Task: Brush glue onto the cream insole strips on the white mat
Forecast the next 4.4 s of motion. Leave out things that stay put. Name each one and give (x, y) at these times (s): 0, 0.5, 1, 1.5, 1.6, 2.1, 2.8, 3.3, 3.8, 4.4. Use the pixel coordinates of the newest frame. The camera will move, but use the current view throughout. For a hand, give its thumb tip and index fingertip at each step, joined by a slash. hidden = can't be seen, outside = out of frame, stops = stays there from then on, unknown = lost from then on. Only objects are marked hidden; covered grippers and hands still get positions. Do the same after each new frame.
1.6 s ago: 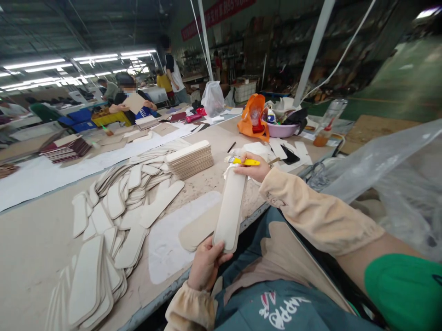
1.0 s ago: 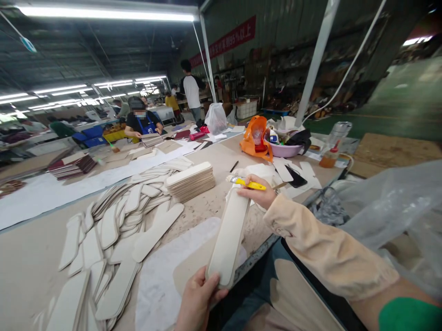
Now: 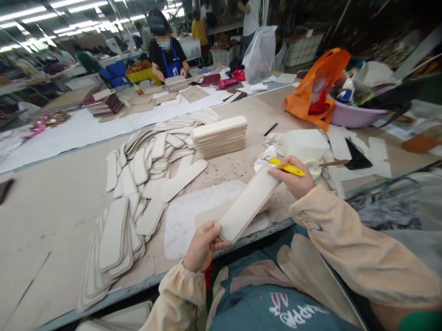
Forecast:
yellow-handled glue brush: (287, 167) (286, 177) (289, 176) (282, 140) (276, 120) (251, 106) (219, 128) (255, 117) (261, 211) (226, 219)
layered cream insole strip: (249, 204) (244, 212) (245, 212) (230, 165) (225, 143) (219, 120) (220, 121) (221, 118) (216, 126) (216, 126)
left hand: (223, 225)/(227, 224) (223, 234)/(222, 228) (222, 233)/(222, 228) (199, 181)/(198, 185) (195, 156)/(192, 161) (194, 125)/(192, 128) (212, 136)/(209, 124) (212, 135)/(204, 123) (207, 239)/(208, 230) (208, 239)/(212, 234)
right hand: (272, 171)/(283, 167) (272, 185)/(280, 178) (273, 184)/(282, 176) (266, 148)/(277, 142) (261, 131)/(270, 124) (243, 111)/(247, 107) (217, 136)/(218, 131) (247, 131)/(250, 126) (261, 211)/(256, 211) (224, 216)/(225, 223)

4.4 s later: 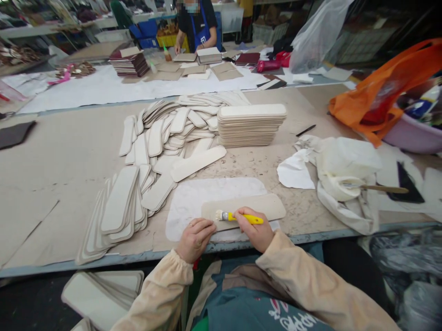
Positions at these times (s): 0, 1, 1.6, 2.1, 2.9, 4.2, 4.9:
yellow-handled glue brush: (239, 218) (245, 227) (295, 217) (275, 229) (230, 238) (279, 233) (237, 222)
right hand: (238, 215)/(236, 222) (244, 225)/(242, 232) (291, 214)/(287, 220) (273, 233)/(272, 236) (231, 243)/(233, 245) (274, 234)/(268, 232) (237, 222)/(233, 226)

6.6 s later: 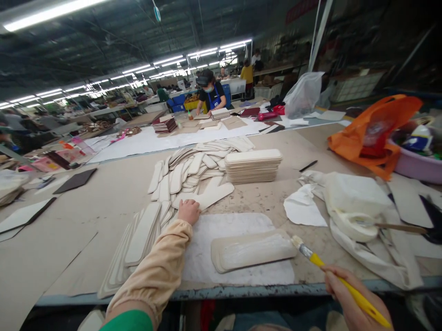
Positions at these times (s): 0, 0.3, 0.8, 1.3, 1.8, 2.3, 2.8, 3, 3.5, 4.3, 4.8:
yellow-handled glue brush: (335, 278) (338, 279) (330, 261) (326, 273) (302, 244) (299, 240) (299, 238) (299, 237) (288, 251) (311, 240) (321, 217)
beige insole base strip: (254, 249) (254, 249) (254, 249) (254, 249) (254, 249) (254, 249) (254, 249) (254, 249) (254, 249) (256, 251) (265, 256)
cream insole strip: (193, 200) (193, 200) (253, 265) (270, 290) (255, 251) (255, 251) (253, 250) (253, 249) (250, 250) (256, 248) (263, 253)
left hand: (200, 210)/(199, 208) (198, 210)/(198, 208) (221, 270)/(223, 270) (244, 303)/(241, 277) (226, 253)/(218, 240) (227, 252)/(222, 245) (227, 251)/(222, 246) (228, 251)/(222, 246) (229, 251)/(221, 246) (232, 256)/(223, 253) (245, 279)/(250, 268)
right hand: (333, 278)/(328, 272) (334, 280)/(329, 274) (328, 272)/(330, 267) (310, 278)/(326, 278) (288, 248)/(298, 247) (287, 244)/(293, 243) (290, 241)/(293, 241) (288, 243)/(289, 244) (279, 257)/(281, 255) (297, 246)/(305, 245) (303, 217)/(316, 216)

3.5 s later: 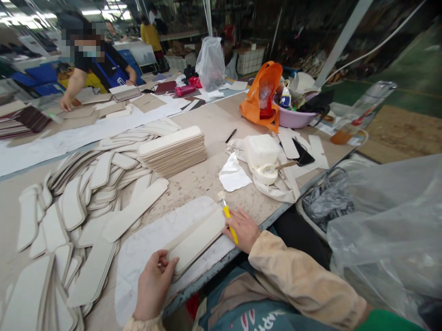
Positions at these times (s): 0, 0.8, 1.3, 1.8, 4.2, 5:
yellow-handled glue brush: (229, 221) (241, 204) (237, 185) (234, 179) (221, 198) (198, 119)
beige insole base strip: (193, 234) (200, 242) (202, 250) (206, 245) (171, 234) (166, 139)
cream insole strip: (198, 241) (200, 240) (199, 253) (203, 247) (163, 236) (163, 133)
left hand: (176, 257)/(169, 255) (176, 265)/(168, 266) (191, 284)/(197, 264) (201, 279)/(198, 255) (152, 249)/(152, 243) (140, 145)/(132, 143)
right hand: (224, 230)/(225, 227) (233, 215)/(238, 210) (223, 193)/(235, 186) (218, 187)/(231, 181) (208, 206)/(218, 199) (191, 124)/(195, 120)

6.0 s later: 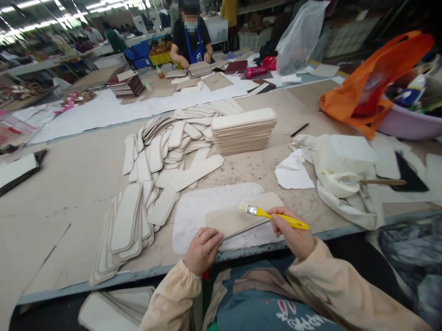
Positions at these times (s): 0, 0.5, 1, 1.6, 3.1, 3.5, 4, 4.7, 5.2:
yellow-handled glue brush: (274, 217) (241, 222) (287, 202) (241, 243) (253, 215) (298, 197) (246, 238) (281, 218) (285, 222)
beige insole base strip: (244, 214) (245, 212) (241, 213) (242, 213) (240, 214) (237, 215) (235, 215) (232, 215) (230, 215)
right hand: (274, 215)/(269, 214) (239, 218)/(238, 224) (285, 199)/(282, 204) (236, 249)/(239, 251) (250, 210)/(250, 217) (296, 192)/(292, 198) (245, 244)/(244, 243) (277, 220)/(272, 216) (281, 225)/(277, 223)

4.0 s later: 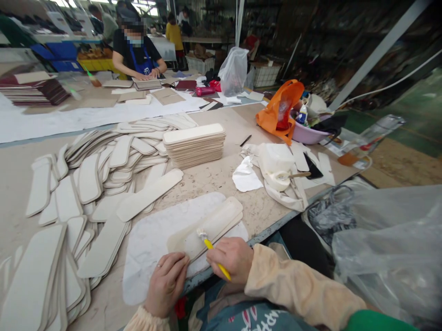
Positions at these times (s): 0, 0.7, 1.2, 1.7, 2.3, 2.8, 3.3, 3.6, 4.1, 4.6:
yellow-handled glue brush: (213, 253) (242, 221) (246, 224) (242, 217) (235, 236) (227, 246) (238, 228) (207, 244) (218, 236) (228, 247)
right hand: (213, 260)/(213, 259) (239, 224)/(235, 222) (243, 228)/(240, 227) (239, 220)/(237, 220) (234, 238)/(232, 237) (221, 252)/(216, 253) (234, 228)/(232, 232) (206, 243)/(203, 249) (216, 236)/(212, 240) (228, 250)/(226, 250)

